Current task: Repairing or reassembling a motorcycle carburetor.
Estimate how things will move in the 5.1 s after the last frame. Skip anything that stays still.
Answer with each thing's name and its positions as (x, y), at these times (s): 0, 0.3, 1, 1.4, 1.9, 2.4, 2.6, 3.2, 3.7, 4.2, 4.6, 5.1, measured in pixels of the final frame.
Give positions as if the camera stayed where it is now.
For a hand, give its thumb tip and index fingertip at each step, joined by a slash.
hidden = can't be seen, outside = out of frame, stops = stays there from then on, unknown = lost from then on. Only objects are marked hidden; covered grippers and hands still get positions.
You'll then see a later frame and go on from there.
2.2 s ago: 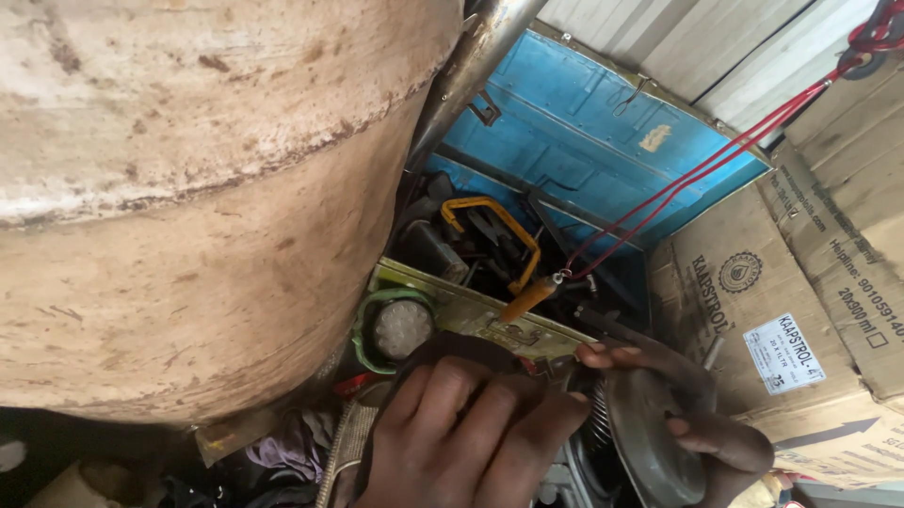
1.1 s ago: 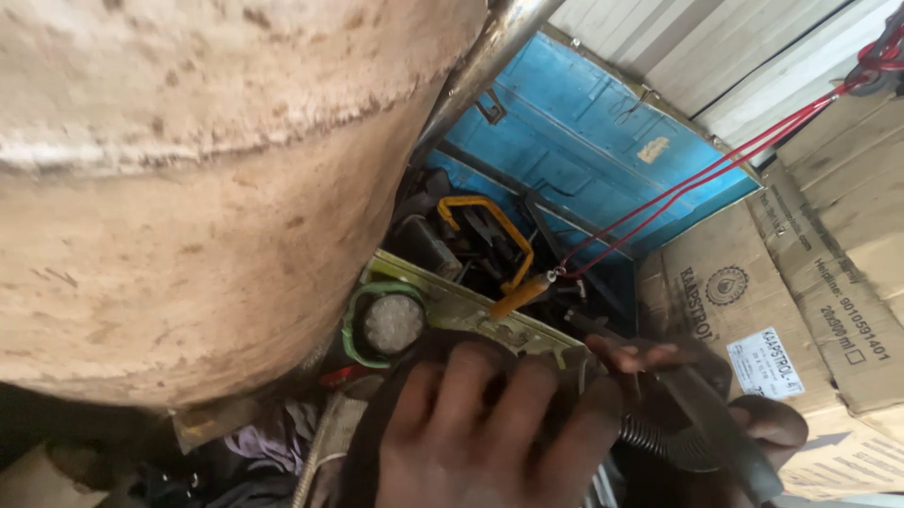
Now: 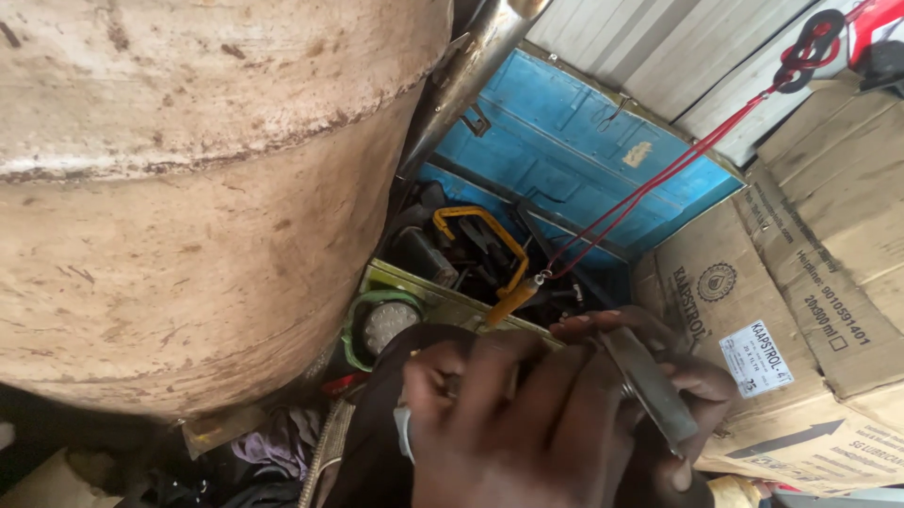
metal carburetor body: (487, 416) (473, 419) (511, 395) hidden hidden hidden hidden hidden hidden hidden hidden (502, 391)
round metal carburetor cap: (650, 388) (659, 407) (783, 434) (676, 374) (658, 396) (671, 377) (712, 400) (640, 408) (643, 388) (652, 373) (646, 344) (601, 377)
long coil spring: (626, 388) (627, 398) (669, 442) (667, 411) (652, 399) (620, 374) (609, 386) (574, 397) (565, 377) stops
left hand: (612, 398)/(596, 362) (658, 457)/(601, 357) (591, 430)/(562, 381) (597, 424)/(575, 350) (602, 412)/(561, 339) (575, 403)/(555, 359) (559, 420)/(546, 360) (588, 424)/(562, 340) (575, 404)/(541, 349) (576, 406)/(553, 343) (574, 398)/(546, 347) (576, 411)/(549, 356)
right hand: (680, 460)/(656, 359) (681, 473)/(661, 381) (834, 416)/(747, 385) (673, 376)/(720, 326) (597, 411)/(628, 356) (614, 411)/(618, 349) (696, 365)/(686, 325) (593, 424)/(581, 392) (589, 433)/(577, 355) (593, 403)/(587, 349) (715, 346)/(619, 298) (656, 378)/(606, 359)

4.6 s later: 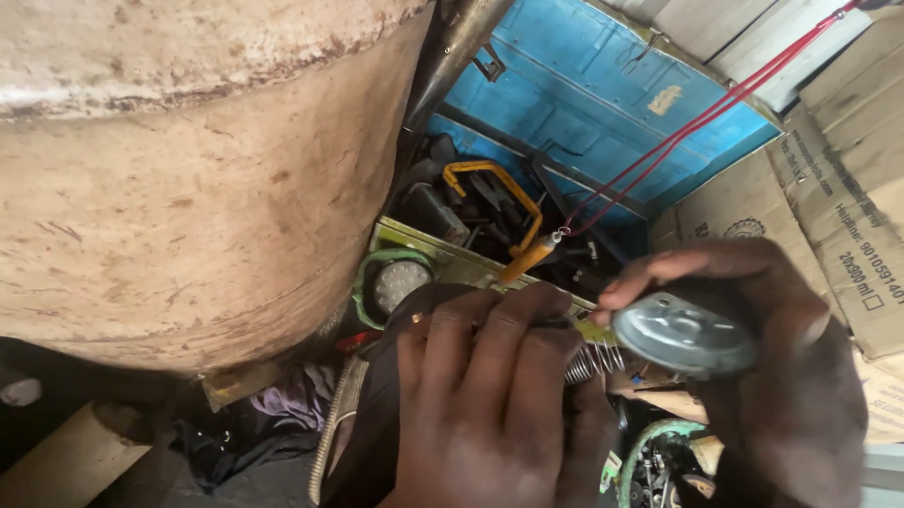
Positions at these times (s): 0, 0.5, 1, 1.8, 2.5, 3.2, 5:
metal carburetor body: hidden (514, 379) (514, 376) (507, 414) (491, 416) (409, 431) (465, 413)
round metal carburetor cap: (684, 332) (625, 364) (582, 361) (569, 400) (546, 417) (457, 442) (450, 455)
long coil spring: (593, 361) (587, 362) (561, 382) hidden hidden hidden hidden
left hand: (596, 388)/(566, 332) (598, 403)/(569, 342) (595, 406)/(542, 323) (586, 429)/(543, 264) (567, 456)/(516, 298) outside/(391, 307) (483, 503)/(448, 360)
right hand: (774, 338)/(651, 277) (692, 369)/(630, 343) (604, 398)/(630, 351) (577, 437)/(671, 323) (548, 449)/(607, 388) outside/(433, 429) (626, 465)/(630, 295)

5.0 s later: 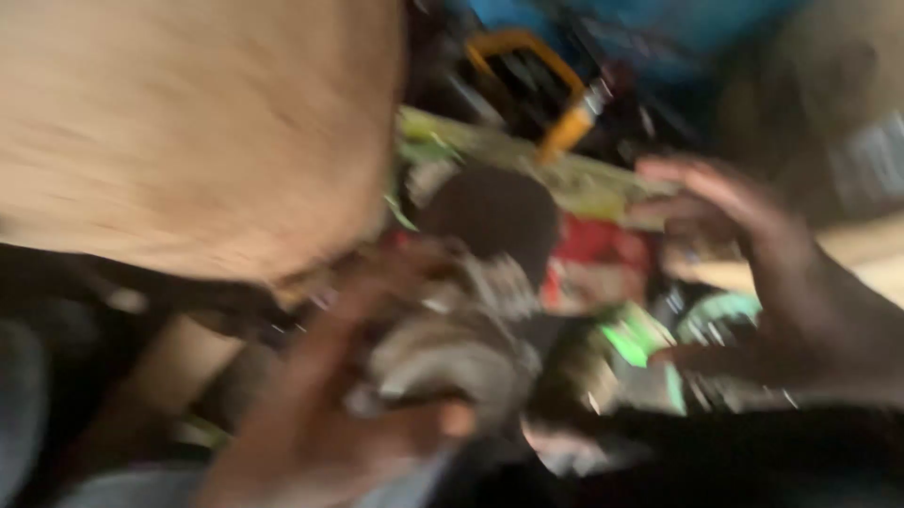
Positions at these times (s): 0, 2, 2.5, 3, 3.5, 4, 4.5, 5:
metal carburetor body: (459, 332) hidden hidden hidden (464, 474) (542, 387) (567, 313) (568, 304)
round metal carburetor cap: (445, 374) hidden hidden hidden outside (552, 417) (592, 344) (594, 336)
right hand: (663, 368)/(668, 175) (606, 276)/(607, 272) (599, 302)/(598, 298) (594, 291)/(594, 287) (575, 264)/(575, 259) (604, 295)/(602, 305) (630, 339)/(618, 331) (621, 344)/(620, 335)

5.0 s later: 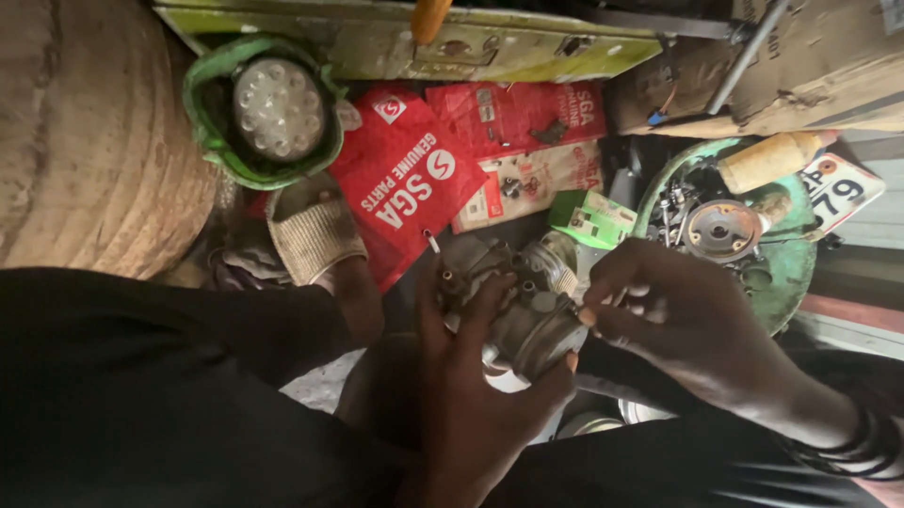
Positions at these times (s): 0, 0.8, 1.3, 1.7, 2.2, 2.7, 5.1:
metal carburetor body: (501, 299) (495, 289) (495, 280) (512, 291) (523, 290) (527, 291) (455, 314)
round metal carburetor cap: (551, 346) (564, 350) (561, 333) (571, 338) (576, 336) (578, 335) (504, 366)
left hand: (563, 367)/(507, 279) (574, 367)/(515, 284) (579, 352)/(515, 275) (580, 362)/(530, 280) (588, 358)/(538, 275) (588, 361)/(543, 278) (416, 499)/(396, 458)
right hand: (593, 323)/(590, 307) (599, 340)/(601, 329) (591, 323)/(588, 310) (592, 319)/(583, 309) (588, 320)/(583, 311) (598, 316)/(583, 308) (588, 305)/(577, 289)

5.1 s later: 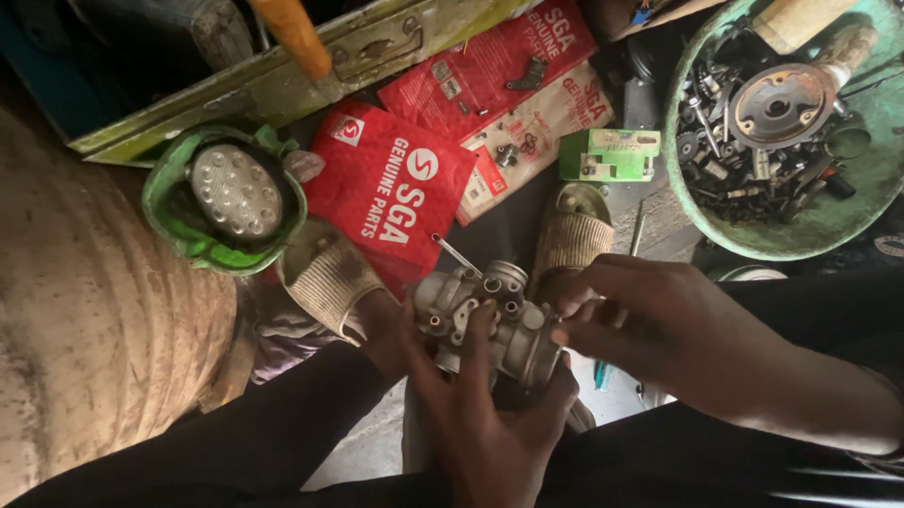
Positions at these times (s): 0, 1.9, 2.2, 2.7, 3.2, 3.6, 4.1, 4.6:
metal carburetor body: (477, 319) (466, 263) (467, 264) (441, 383) (468, 388) (487, 278) (470, 284) (476, 275)
round metal carburetor cap: (542, 356) (477, 296) (477, 294) (455, 429) (493, 435) (514, 298) (522, 307) (523, 291)
left hand: outside/(462, 480) (490, 287)/(423, 256) (492, 296)/(428, 256) (400, 380)/(387, 377) (421, 387)/(427, 387) (534, 305)/(463, 270) (543, 319)/(472, 271) (539, 301)/(476, 257)
right hand: (564, 334)/(552, 311) (628, 251)/(620, 234) (634, 228)/(626, 220) (536, 160)/(534, 152) (549, 127)/(544, 117) (546, 149)/(542, 149) (554, 270)/(543, 263) (552, 265)/(544, 254)

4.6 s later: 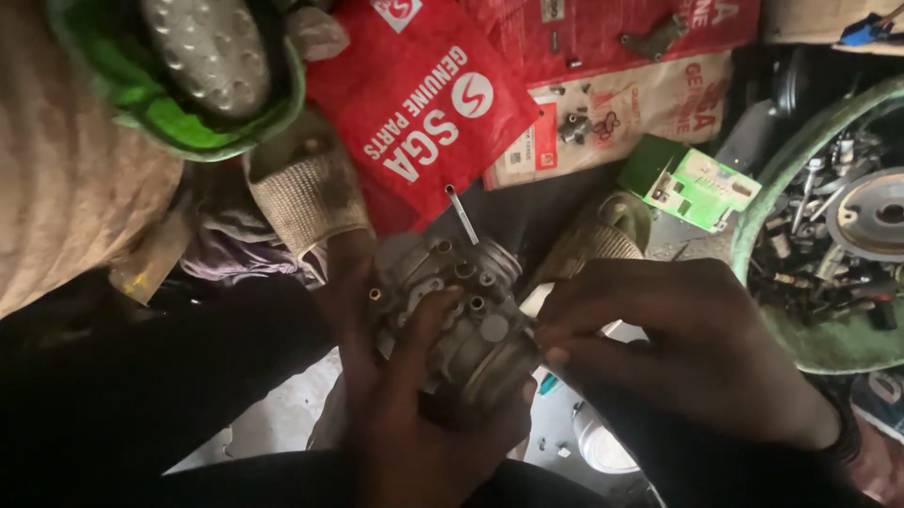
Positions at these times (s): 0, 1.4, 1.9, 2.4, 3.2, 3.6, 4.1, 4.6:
metal carburetor body: (445, 310) hidden hidden (485, 341) (484, 316) (483, 314) (483, 315) (506, 324)
round metal carburetor cap: (501, 371) hidden hidden (532, 403) (531, 375) (529, 368) (525, 364) (533, 369)
small cap screw: (534, 336) hidden hidden hidden (555, 327) (556, 323) (552, 323) hidden
right hand: (563, 360)/(561, 337) (668, 67)/(661, 58) (576, 158)/(575, 152) (644, 89)/(652, 73) (584, 353)/(570, 328) (581, 345)/(579, 319) (575, 345)/(571, 320) (581, 354)/(567, 332)

